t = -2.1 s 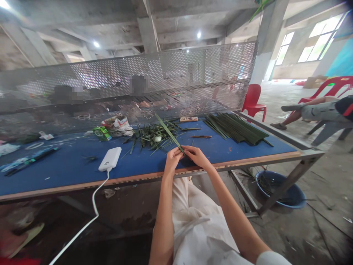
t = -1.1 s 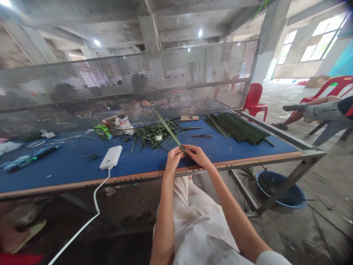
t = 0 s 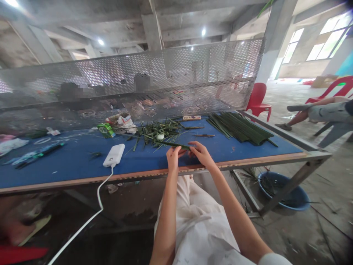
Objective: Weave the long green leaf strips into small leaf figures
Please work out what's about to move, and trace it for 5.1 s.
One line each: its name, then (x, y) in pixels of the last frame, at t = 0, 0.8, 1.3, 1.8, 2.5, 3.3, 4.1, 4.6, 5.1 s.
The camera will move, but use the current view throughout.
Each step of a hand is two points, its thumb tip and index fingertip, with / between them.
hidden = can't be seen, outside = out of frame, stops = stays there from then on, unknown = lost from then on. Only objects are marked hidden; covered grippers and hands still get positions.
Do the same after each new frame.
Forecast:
long green leaf strip: (168, 144) (174, 151) (184, 170) (175, 161) (174, 159) (173, 162) stops
thin dark craft tool: (204, 135) (204, 135) hidden hidden (193, 130) (193, 135) stops
left hand: (181, 146)/(181, 145) (185, 148)/(186, 144) (193, 131)/(189, 135) (185, 130)/(184, 136) (182, 133)/(184, 137) (184, 133)/(185, 137) (184, 135)/(184, 140) stops
right hand: (189, 147)/(187, 144) (215, 126)/(213, 131) (183, 125)/(182, 129) (190, 126)/(191, 130) (191, 128)/(189, 130) (189, 130)/(189, 134) stops

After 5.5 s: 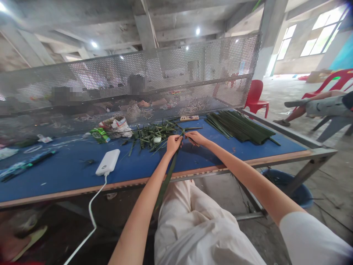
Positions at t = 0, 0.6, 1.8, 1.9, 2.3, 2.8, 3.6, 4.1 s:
long green leaf strip: (172, 168) (175, 166) (172, 157) (172, 157) (175, 154) (178, 151) stops
right hand: (185, 134)/(186, 140) (186, 133)/(189, 138) (190, 131)/(190, 135) (190, 132)/(190, 136) (186, 135)/(190, 140) (191, 130)/(193, 135) (186, 135)/(192, 140) (186, 136)/(188, 139)

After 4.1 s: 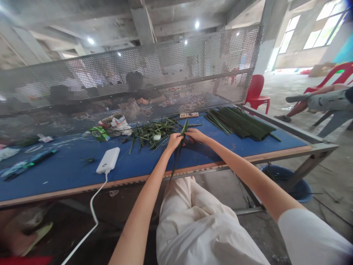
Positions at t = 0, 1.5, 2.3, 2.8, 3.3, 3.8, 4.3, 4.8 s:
long green leaf strip: (179, 149) (185, 132) (184, 132) (185, 132) (184, 132) (185, 130) (184, 131) (184, 133)
thin dark craft tool: hidden (195, 133) (196, 135) (196, 137) (194, 140) stops
right hand: (185, 134)/(187, 137) (190, 127)/(190, 129) (184, 133)/(189, 137) (188, 128)/(192, 134) (184, 133)/(191, 138) (187, 128)/(191, 132) (185, 132)/(189, 138) (184, 134)/(190, 139)

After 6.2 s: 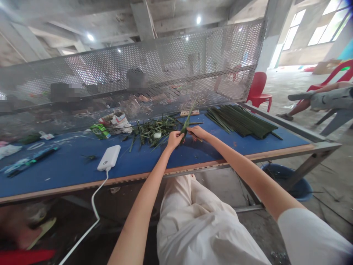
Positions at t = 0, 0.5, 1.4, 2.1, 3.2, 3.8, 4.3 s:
long green leaf strip: (185, 128) (183, 128) (184, 127) (192, 129) (174, 153) stops
left hand: (184, 133)/(185, 138) (185, 136)/(188, 135) (185, 134)/(185, 137) (189, 136)/(188, 143) (182, 130)/(180, 132) (185, 133)/(185, 132) (184, 134)/(186, 133)
right hand: (186, 129)/(190, 136) (186, 131)/(189, 136) (186, 132)/(189, 137) (200, 118)/(203, 122) (190, 121)/(192, 127) (191, 124)/(192, 130) (191, 125)/(192, 131)

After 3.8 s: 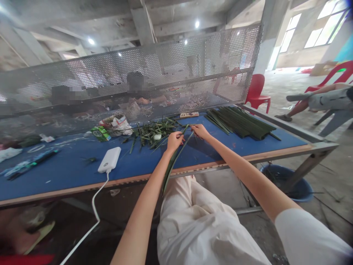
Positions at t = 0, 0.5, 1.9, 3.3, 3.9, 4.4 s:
long green leaf strip: (174, 156) (174, 156) (174, 158) (178, 150) (180, 140) (184, 133)
right hand: (191, 126)/(192, 132) (191, 126)/(192, 132) (185, 135)/(191, 140) (188, 133)/(191, 139) (189, 129)/(189, 136) (193, 124)/(190, 125)

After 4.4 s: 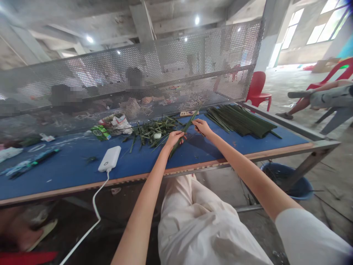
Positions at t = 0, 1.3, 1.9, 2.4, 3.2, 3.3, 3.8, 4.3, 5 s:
long green leaf strip: (184, 132) (184, 130) (188, 122) (188, 126) (185, 129) (184, 129) (184, 130) (184, 130) (185, 127)
right hand: (192, 122)/(190, 124) (186, 132)/(185, 136) (189, 125)/(188, 124) unknown

